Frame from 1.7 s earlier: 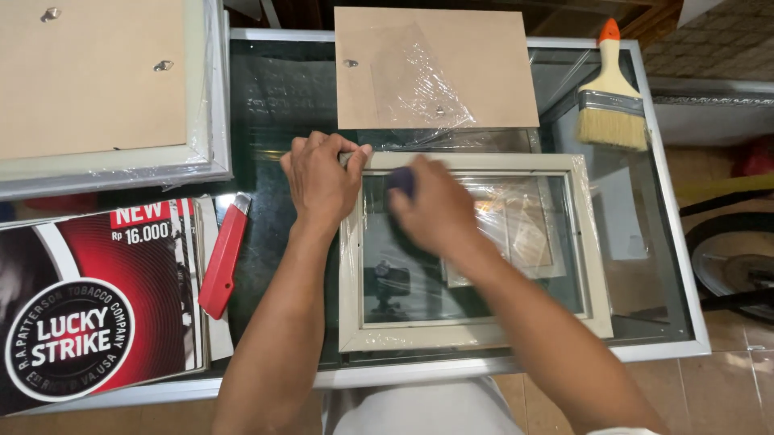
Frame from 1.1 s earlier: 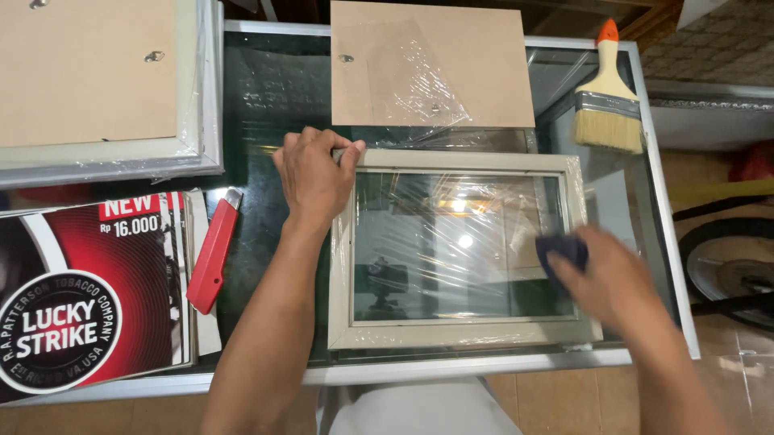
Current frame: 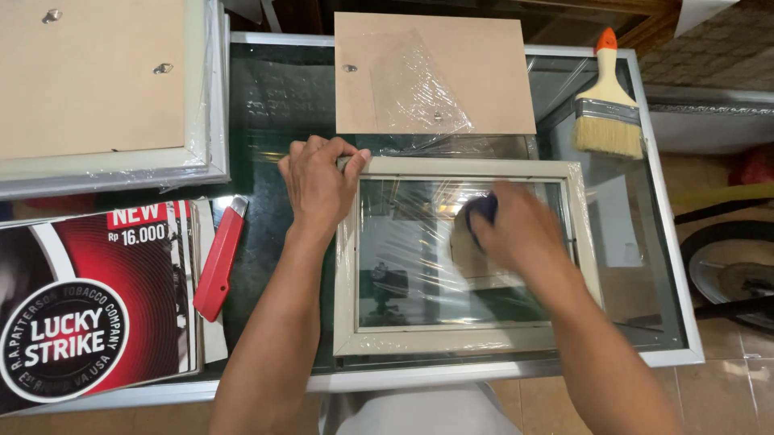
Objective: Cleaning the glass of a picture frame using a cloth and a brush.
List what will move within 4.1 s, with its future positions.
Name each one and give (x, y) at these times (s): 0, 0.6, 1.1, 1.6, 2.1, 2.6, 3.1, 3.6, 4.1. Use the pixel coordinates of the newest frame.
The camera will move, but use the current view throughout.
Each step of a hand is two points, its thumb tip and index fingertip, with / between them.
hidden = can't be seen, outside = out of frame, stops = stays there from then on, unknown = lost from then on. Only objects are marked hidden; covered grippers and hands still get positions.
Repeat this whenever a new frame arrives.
dark blue cloth: (479, 215) (453, 244) (440, 300) (412, 208) (399, 190) (392, 294) (373, 246) (575, 270) (415, 270)
right hand: (477, 223)/(493, 200) (448, 256)/(464, 234) (435, 316)/(448, 291) (408, 220)/(423, 199) (394, 203)/(408, 181) (386, 310)/(395, 286) (377, 264)/(379, 236) (571, 274)/(579, 265) (413, 287)/(413, 263)

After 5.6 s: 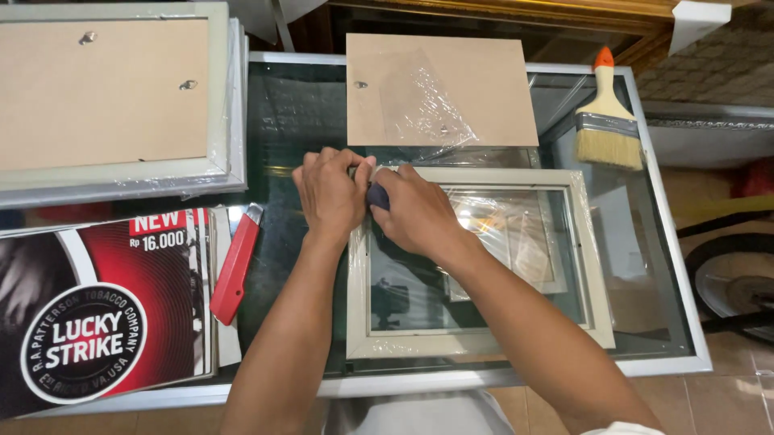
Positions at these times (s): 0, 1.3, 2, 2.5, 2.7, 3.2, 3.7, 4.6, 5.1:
dark blue cloth: (379, 197) (560, 205) (405, 301) (579, 275) (491, 255) (546, 240) (381, 223) (383, 191) (383, 254)
right hand: (379, 211)/(379, 187) (561, 210)/(568, 196) (427, 316)/(403, 310) (577, 285)/(578, 260) (484, 265)/(498, 246) (541, 248)/(547, 231) (381, 235)/(386, 212) (390, 207)/(385, 182) (394, 273)/(382, 246)

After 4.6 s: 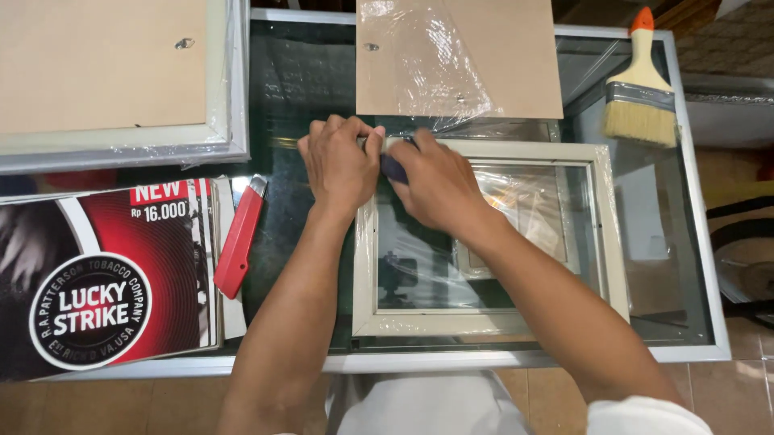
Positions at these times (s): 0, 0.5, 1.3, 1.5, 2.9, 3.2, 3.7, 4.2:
dark blue cloth: (393, 167) (391, 233) (537, 252) (412, 254) (473, 192) (445, 182) (579, 261) (404, 274)
right hand: (400, 184)/(396, 158) (401, 254)/(389, 224) (522, 266)/(533, 246) (408, 271)/(410, 237) (465, 212)/(471, 190) (444, 198)/(449, 181) (577, 272)/(571, 245) (417, 303)/(389, 273)

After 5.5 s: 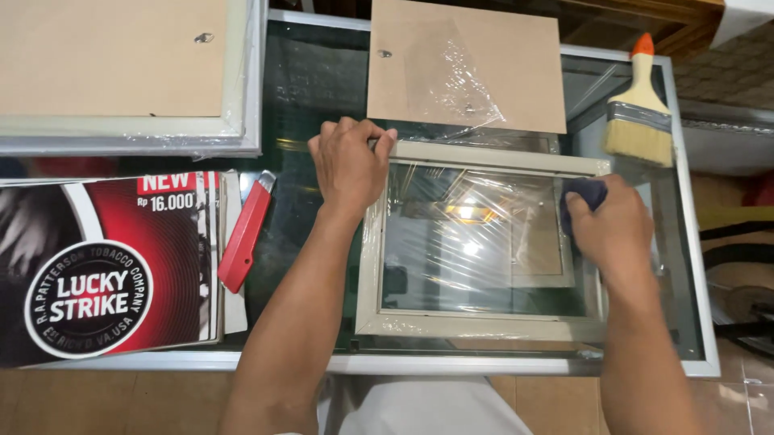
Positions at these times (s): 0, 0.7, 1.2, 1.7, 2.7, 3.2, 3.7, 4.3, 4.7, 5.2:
dark blue cloth: (580, 199) (404, 208) (583, 290) (404, 223) (512, 190) (424, 238) (562, 236) (563, 202) (411, 189) (405, 297)
right hand: (577, 202)/(592, 192) (407, 226)/(401, 200) (573, 294)/(581, 270) (400, 237)/(402, 207) (509, 204)/(521, 178) (427, 265)/(417, 215) (548, 252)/(581, 224) (560, 226)/(576, 191) (414, 216)/(410, 171) (424, 334)/(399, 299)

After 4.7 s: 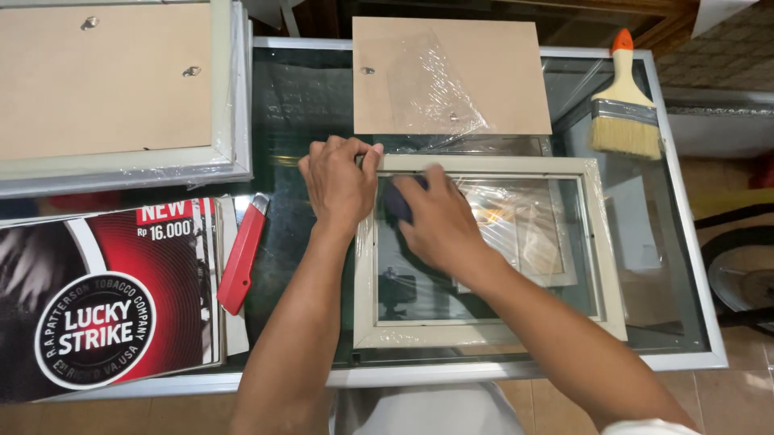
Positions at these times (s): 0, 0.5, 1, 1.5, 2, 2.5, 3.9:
dark blue cloth: (399, 199) (399, 307) (443, 193) (580, 194) (586, 301) (413, 284) (398, 202)
right hand: (405, 225)/(397, 182) (420, 343)/(393, 310) (445, 216)/(437, 186) (579, 206)/(571, 188) (588, 327)/(566, 293) (423, 316)/(392, 270) (398, 226)/(386, 181)

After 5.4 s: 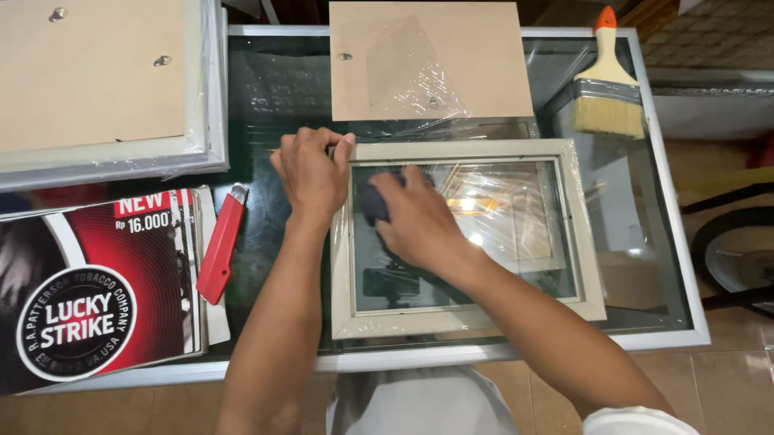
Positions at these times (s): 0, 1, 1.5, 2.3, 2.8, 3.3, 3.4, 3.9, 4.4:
dark blue cloth: (379, 201) (644, 184) stops
paintbrush with orange-tipped handle: (607, 80) (606, 86) (435, 149) (454, 185) (621, 216) (477, 270) (573, 261) (549, 228) (517, 290)
left hand: (350, 142)/(342, 147) (356, 141)/(348, 137) (348, 148)/(350, 144) (352, 148)/(345, 142) (350, 148)/(346, 142) (349, 149)/(345, 142) (351, 149)/(346, 142) (359, 159)/(359, 144) (362, 167)/(357, 145)
right hand: (383, 229)/(374, 186) (571, 106)/(617, 106) (386, 218)/(413, 139) (412, 248)/(426, 175) (595, 275)/(610, 251) (461, 325)/(458, 247) (540, 308)/(547, 248) (557, 259)/(542, 225) (525, 322)/(506, 300)

